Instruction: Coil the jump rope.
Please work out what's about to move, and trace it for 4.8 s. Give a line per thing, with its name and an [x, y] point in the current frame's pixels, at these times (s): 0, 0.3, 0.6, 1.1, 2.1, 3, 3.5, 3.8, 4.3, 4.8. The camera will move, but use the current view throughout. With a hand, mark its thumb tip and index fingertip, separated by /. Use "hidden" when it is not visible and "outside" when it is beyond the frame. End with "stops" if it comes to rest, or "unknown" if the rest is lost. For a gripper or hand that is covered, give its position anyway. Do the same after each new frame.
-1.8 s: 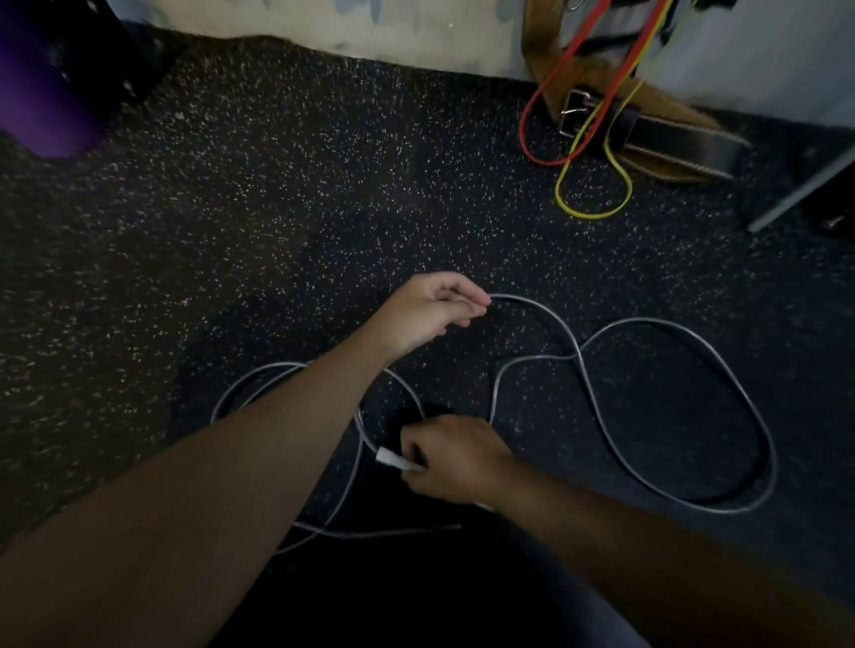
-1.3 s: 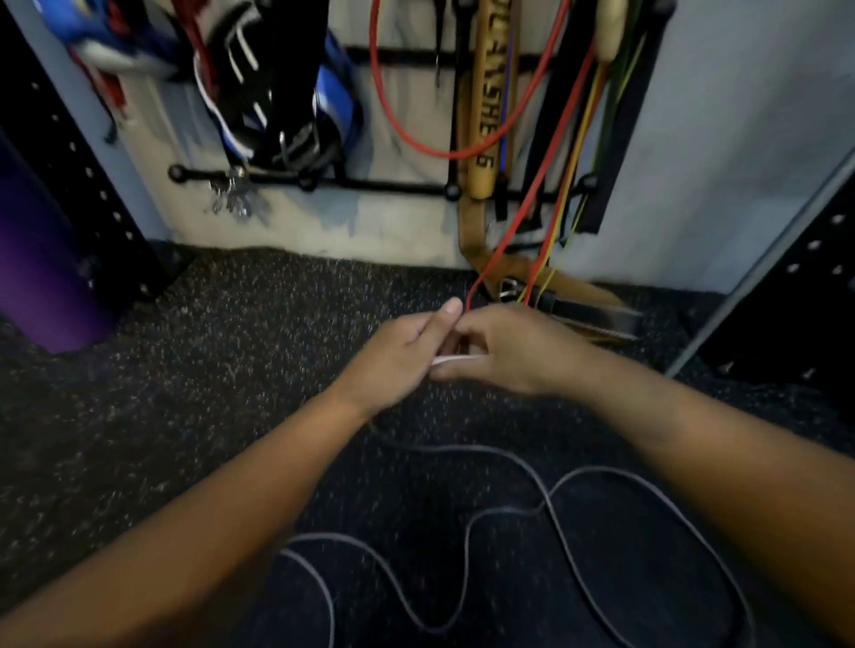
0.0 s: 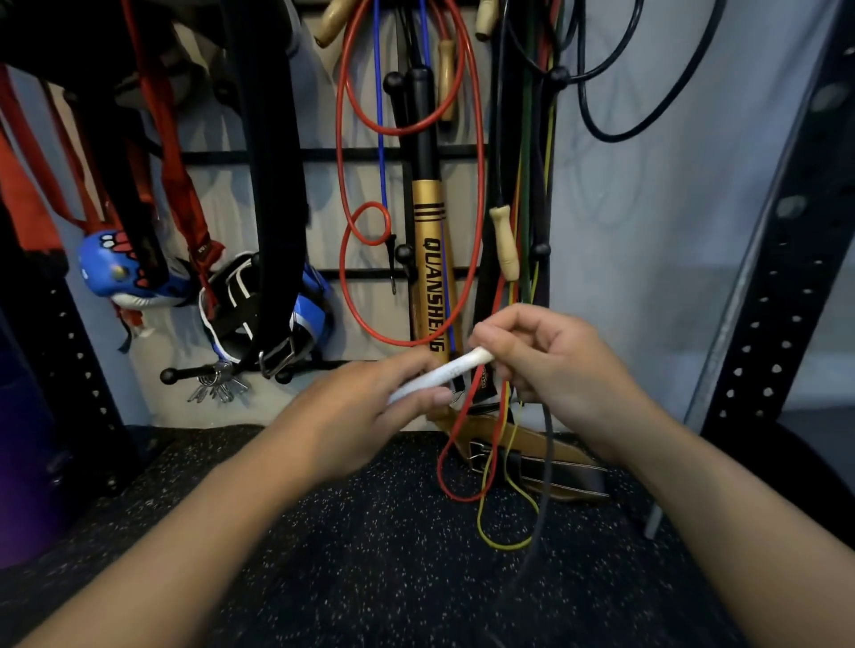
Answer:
gray jump rope with white handle: [444, 373] [401, 276] [390, 321] [428, 334] [408, 323] [473, 350] [430, 225] [425, 302] [442, 310] [468, 365]
left hand: [449, 404]/[440, 397] [366, 317]/[389, 327] [379, 295]/[391, 297] [383, 289]/[321, 236] [350, 253]/[391, 271] [505, 310]/[497, 357] [366, 218]/[392, 263] [361, 240]/[388, 243] [402, 276]/[408, 279] [482, 287]/[473, 239]
right hand: [477, 334]/[471, 350] [544, 323]/[530, 365] [455, 360]/[425, 364] [487, 337]/[473, 355] [528, 314]/[508, 358] [483, 337]/[487, 380] [583, 305]/[594, 359] [506, 308]/[461, 334] [492, 288]/[489, 303] [492, 336]/[493, 339]

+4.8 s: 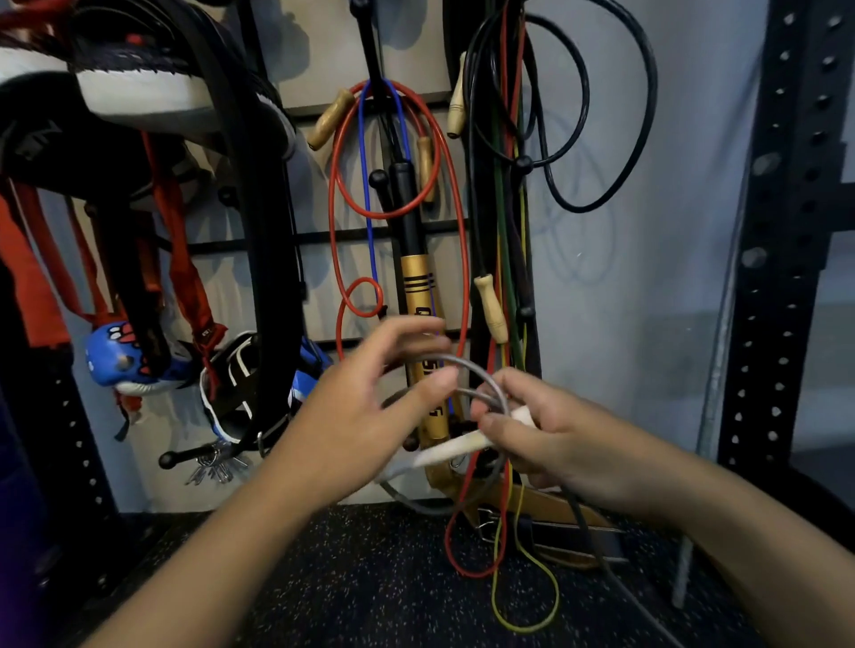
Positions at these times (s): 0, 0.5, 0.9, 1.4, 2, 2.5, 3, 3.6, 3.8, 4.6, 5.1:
gray jump rope with white handle: [454, 448] [462, 474] [417, 379] [456, 356] [450, 403] [471, 377] [458, 350] [501, 417] [509, 457] [489, 457] [471, 318]
left hand: [459, 376]/[449, 329] [526, 407]/[502, 431] [351, 284]/[383, 321] [366, 335]/[398, 352] [528, 354]/[493, 400] [443, 289]/[440, 338] [418, 304]/[457, 324] [469, 366]/[429, 277] [552, 406]/[559, 320] [550, 399]/[518, 405] [404, 249]/[434, 283]
right hand: [475, 417]/[476, 419] [472, 443]/[493, 385] [557, 360]/[542, 398] [515, 340]/[498, 380] [517, 364]/[493, 398] [580, 322]/[540, 366] [520, 345]/[485, 378] [533, 363]/[536, 386] [514, 412]/[535, 419] [492, 424]/[509, 284] [571, 347]/[521, 360]

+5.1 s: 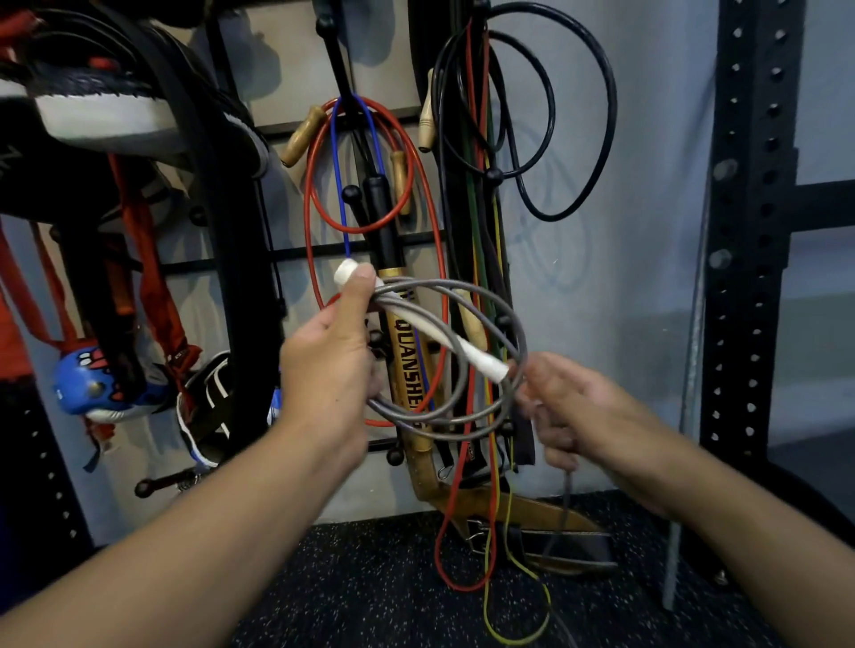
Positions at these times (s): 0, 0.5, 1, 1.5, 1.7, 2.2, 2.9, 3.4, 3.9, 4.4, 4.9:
gray jump rope with white handle: [434, 334] [446, 328] [454, 392] [448, 431] [418, 421] [399, 347] [462, 367] [474, 447] [496, 454] [442, 317] [467, 327]
left hand: [366, 267]/[396, 300] [364, 310]/[399, 336] [495, 390]/[484, 297] [495, 398]/[454, 418] [463, 371]/[430, 401] [346, 268]/[366, 303] [407, 341]/[380, 308] [539, 384]/[504, 363] [541, 379]/[486, 414] [373, 246]/[400, 288] [434, 323]/[397, 297]
right hand: [528, 360]/[488, 372] [490, 342]/[474, 355] [483, 346]/[456, 350] [521, 379]/[503, 397] [559, 373]/[578, 417] [541, 296]/[491, 355] [506, 330]/[506, 349] [488, 410]/[508, 388] [468, 423]/[485, 321] [555, 324]/[484, 360] [517, 306]/[510, 368]

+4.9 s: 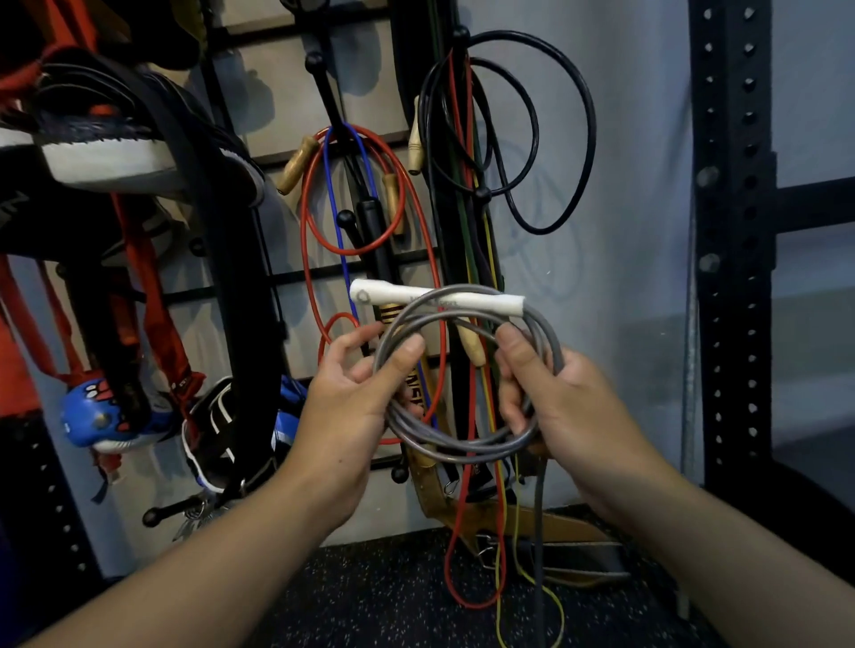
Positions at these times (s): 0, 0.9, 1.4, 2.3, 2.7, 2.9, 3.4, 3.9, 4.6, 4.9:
gray jump rope with white handle: [457, 347] [455, 441] [388, 323] [473, 413] [498, 446] [483, 408] [442, 424] [435, 316] [430, 322] [441, 328]
left hand: [425, 346]/[390, 320] [493, 337]/[439, 393] [323, 259]/[369, 284] [488, 389]/[507, 240] [462, 379]/[474, 355] [445, 377]/[451, 371] [434, 415]/[427, 416] [423, 323]/[437, 348] [422, 351]/[437, 349] [429, 345]/[442, 342]
right hand: [503, 326]/[500, 386] [485, 370]/[481, 397] [508, 348]/[455, 361] [474, 385]/[513, 407] [471, 402]/[494, 414] [471, 411]/[477, 411] [520, 360]/[525, 400] [479, 339]/[483, 330] [458, 342]/[455, 344] [464, 353]/[461, 357]

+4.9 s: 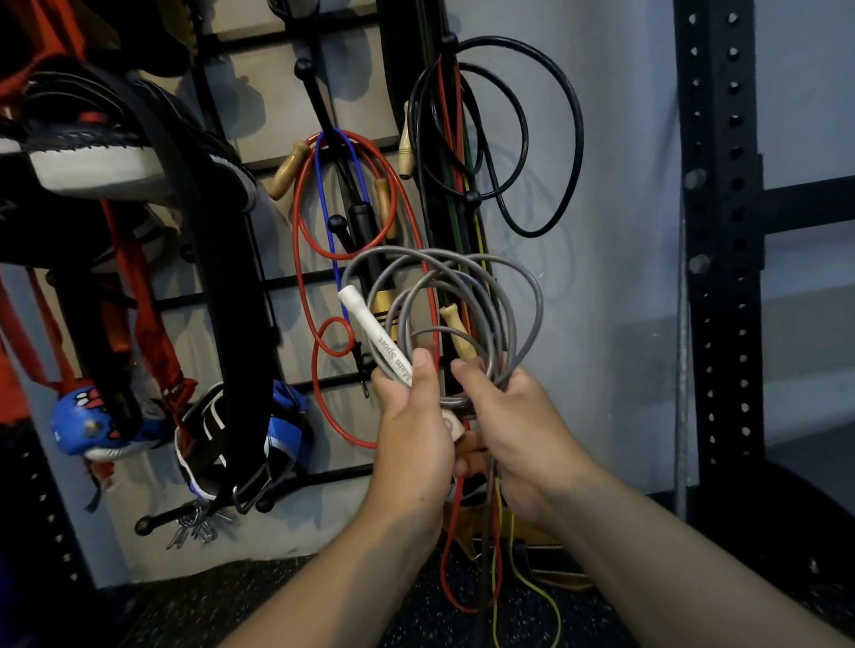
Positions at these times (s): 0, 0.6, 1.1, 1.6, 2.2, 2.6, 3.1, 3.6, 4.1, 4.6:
gray jump rope with white handle: [427, 331] [442, 389] [462, 444] [484, 466] [424, 389] [420, 320] [421, 376] [437, 446] [407, 397] [386, 308]
left hand: [415, 349]/[430, 345] [396, 368]/[359, 308] [483, 413]/[480, 352] [514, 435]/[497, 424] [403, 313]/[399, 341] [378, 270]/[391, 302] [392, 347]/[368, 307] [505, 413]/[467, 437] [439, 346]/[409, 373] [359, 252]/[383, 290]
right hand: [451, 356]/[448, 361] [476, 355]/[482, 356] [473, 396]/[488, 354] [457, 390]/[490, 362] [537, 288]/[503, 345] [456, 321]/[443, 358] [450, 357]/[455, 396] [457, 419]/[457, 415] [530, 346]/[554, 380] [445, 342]/[424, 348]

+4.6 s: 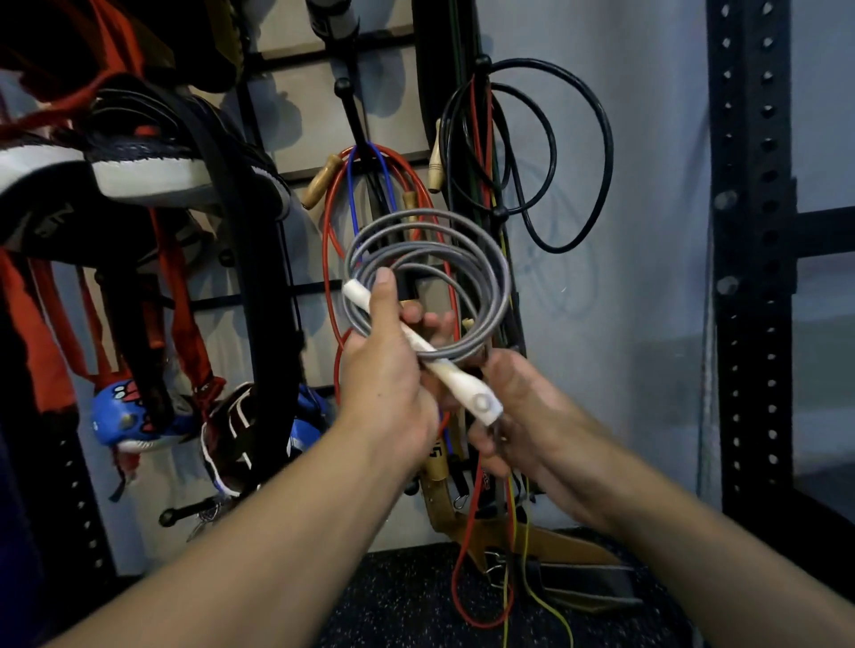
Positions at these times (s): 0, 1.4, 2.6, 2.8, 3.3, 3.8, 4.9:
gray jump rope with white handle: [422, 321] [487, 488] [467, 397] [454, 355] [469, 378] [480, 426] [446, 360]
left hand: [398, 266]/[420, 303] [536, 446]/[526, 437] [467, 339]/[461, 343] [431, 300]/[427, 309] [453, 331]/[438, 333] [520, 416]/[506, 388] [409, 295]/[430, 346]
right hand: [483, 357]/[455, 360] [496, 357]/[515, 360] [585, 292]/[536, 375] [517, 346]/[489, 379] [505, 346]/[496, 361] [492, 383]/[488, 387] [508, 312]/[469, 329]

